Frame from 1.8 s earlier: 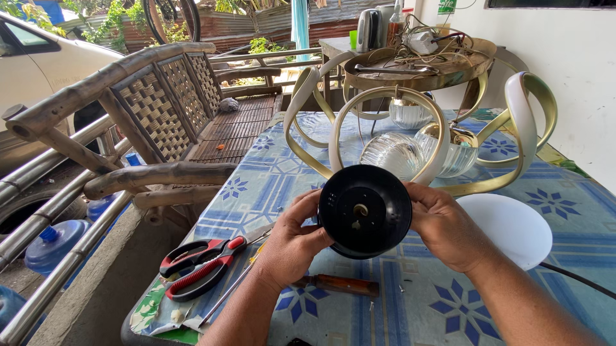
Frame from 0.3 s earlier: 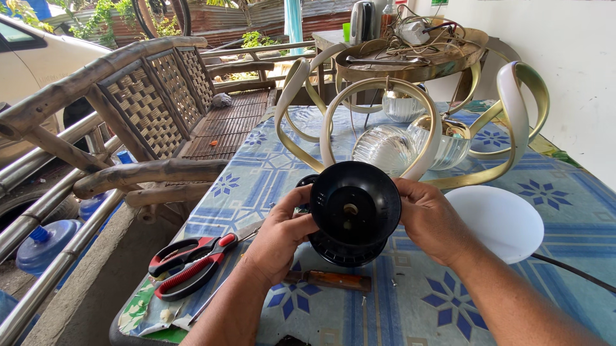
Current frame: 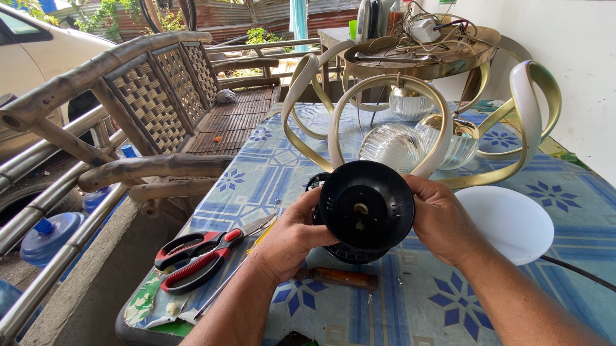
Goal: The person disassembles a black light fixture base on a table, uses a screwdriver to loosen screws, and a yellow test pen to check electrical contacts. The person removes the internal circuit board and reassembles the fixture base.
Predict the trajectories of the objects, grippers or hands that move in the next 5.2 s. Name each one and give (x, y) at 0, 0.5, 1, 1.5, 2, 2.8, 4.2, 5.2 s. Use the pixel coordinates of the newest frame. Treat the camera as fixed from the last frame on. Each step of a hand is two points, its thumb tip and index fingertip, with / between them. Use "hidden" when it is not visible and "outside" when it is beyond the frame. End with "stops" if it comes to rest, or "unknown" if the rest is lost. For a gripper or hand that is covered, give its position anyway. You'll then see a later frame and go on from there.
black round light fixture base: (366, 208) (360, 207) (360, 206) (363, 208) (358, 208) (339, 202) (358, 206) (356, 197)
left hand: (340, 235)/(341, 190) (336, 230)/(336, 182) (330, 224)/(338, 181) (325, 219)/(346, 183) (324, 207)/(329, 181) (306, 186)/(317, 177) (322, 189)/(328, 190) (366, 246)/(310, 161)
right hand: (392, 192)/(375, 185) (384, 190)/(365, 188) (386, 190)/(369, 185) (389, 186)/(369, 184) (386, 188)/(367, 183) (400, 291)/(405, 276) (377, 223)/(376, 218) (384, 196)/(380, 196)

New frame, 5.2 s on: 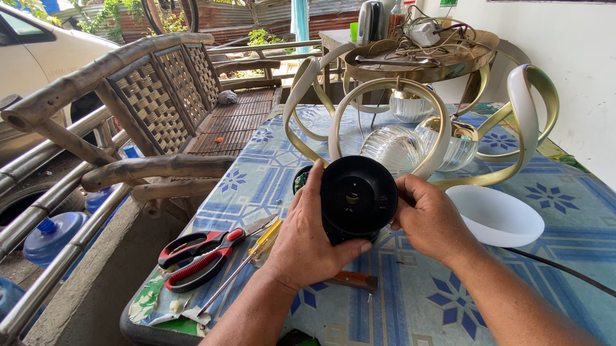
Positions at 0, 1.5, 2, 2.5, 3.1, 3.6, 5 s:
left hand: (366, 245)/(312, 161) (365, 220)/(343, 180) (366, 225)/(343, 185) (370, 234)/(348, 184) (367, 233)/(352, 189) (378, 240)/(368, 198) (373, 242)/(349, 180)
right hand: (384, 197)/(380, 196) (394, 189)/(379, 187) (393, 185)/(380, 189) (403, 180)/(392, 179) (402, 182)/(391, 182) (401, 180)/(389, 182) (367, 215)/(365, 211)

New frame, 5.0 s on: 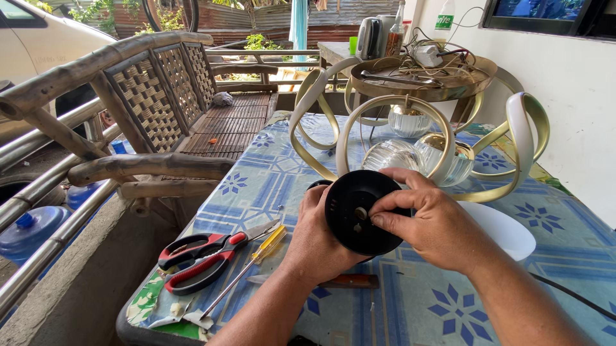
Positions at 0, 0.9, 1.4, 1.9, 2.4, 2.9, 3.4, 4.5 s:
small silver screw: (371, 217) (364, 216) (366, 220) (369, 217) (370, 218) (371, 219) (368, 221) (369, 232)
left hand: (378, 249)/(356, 187) (377, 242)/(357, 184) (377, 242)/(356, 186) (376, 242)/(357, 184) (375, 240)/(358, 187) (376, 243)/(355, 186) (377, 241)/(360, 191) (340, 260)/(330, 189)
right hand: (374, 222)/(371, 218) (367, 218)/(364, 213) (366, 221)/(366, 219) (369, 217)/(372, 216) (369, 220)/(380, 206) (381, 206)/(379, 200) (395, 179)/(364, 188) (386, 204)/(362, 190)

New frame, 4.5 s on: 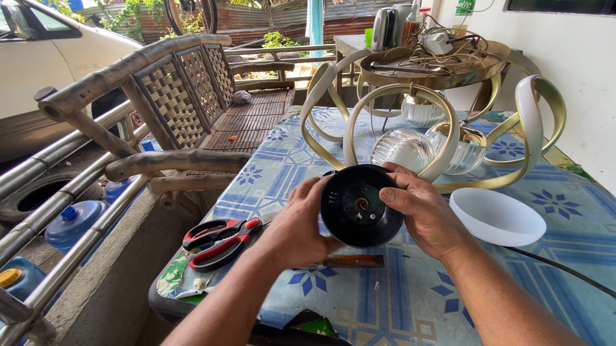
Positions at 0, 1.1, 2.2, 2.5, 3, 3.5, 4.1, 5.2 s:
black round light fixture base: (362, 206) (365, 206) (367, 203) (368, 203) (367, 203) (366, 202) (369, 202) (376, 203)
yellow-handled screwdriver: hidden (272, 179) (308, 183) (314, 197) (340, 232) (341, 231) (341, 224) (366, 223)
left hand: (345, 243)/(335, 176) (272, 146)/(257, 146) (293, 173)/(274, 169) (308, 183)/(293, 185) (343, 218)/(328, 216) (341, 222)/(327, 222) (358, 222)/(333, 204) (364, 230)/(361, 180)
right hand: (386, 189)/(367, 178) (394, 187)/(383, 173) (396, 187)/(380, 180) (399, 187)/(389, 176) (400, 187)/(385, 177) (400, 184)/(392, 177) (401, 185)/(391, 175) (401, 186)/(387, 173)

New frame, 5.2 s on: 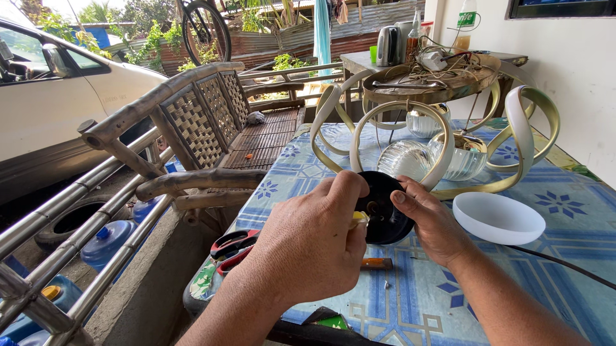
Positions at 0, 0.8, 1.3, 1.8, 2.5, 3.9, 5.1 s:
yellow-handled screwdriver: (359, 219) hidden hidden hidden (341, 184) (342, 185) hidden
left hand: (362, 229)/(359, 187) (358, 207)/(338, 192) (362, 206)/(344, 185) (364, 198)/(350, 179) (371, 170)/(353, 183) (361, 184)/(339, 192) (360, 196)/(340, 184)

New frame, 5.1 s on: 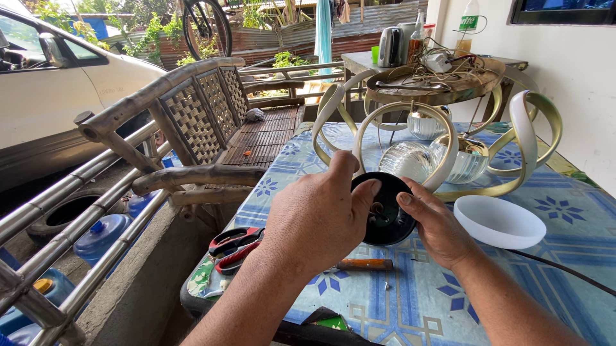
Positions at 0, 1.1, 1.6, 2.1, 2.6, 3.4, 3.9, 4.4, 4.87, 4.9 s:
black round light fixture base: (383, 210) (394, 211) (390, 213) (394, 217) (385, 215) (382, 213) stops
yellow-handled screwdriver: hidden hidden hidden (374, 196) (354, 188) (356, 184) (356, 178) (344, 186) stops
left hand: (364, 196)/(344, 183) (398, 202)/(390, 149) (390, 193)/(378, 167) (404, 201)/(372, 190) (386, 184)/(358, 182) (384, 187)/(353, 181) (372, 186)/(345, 150) (359, 185)/(337, 171) stops

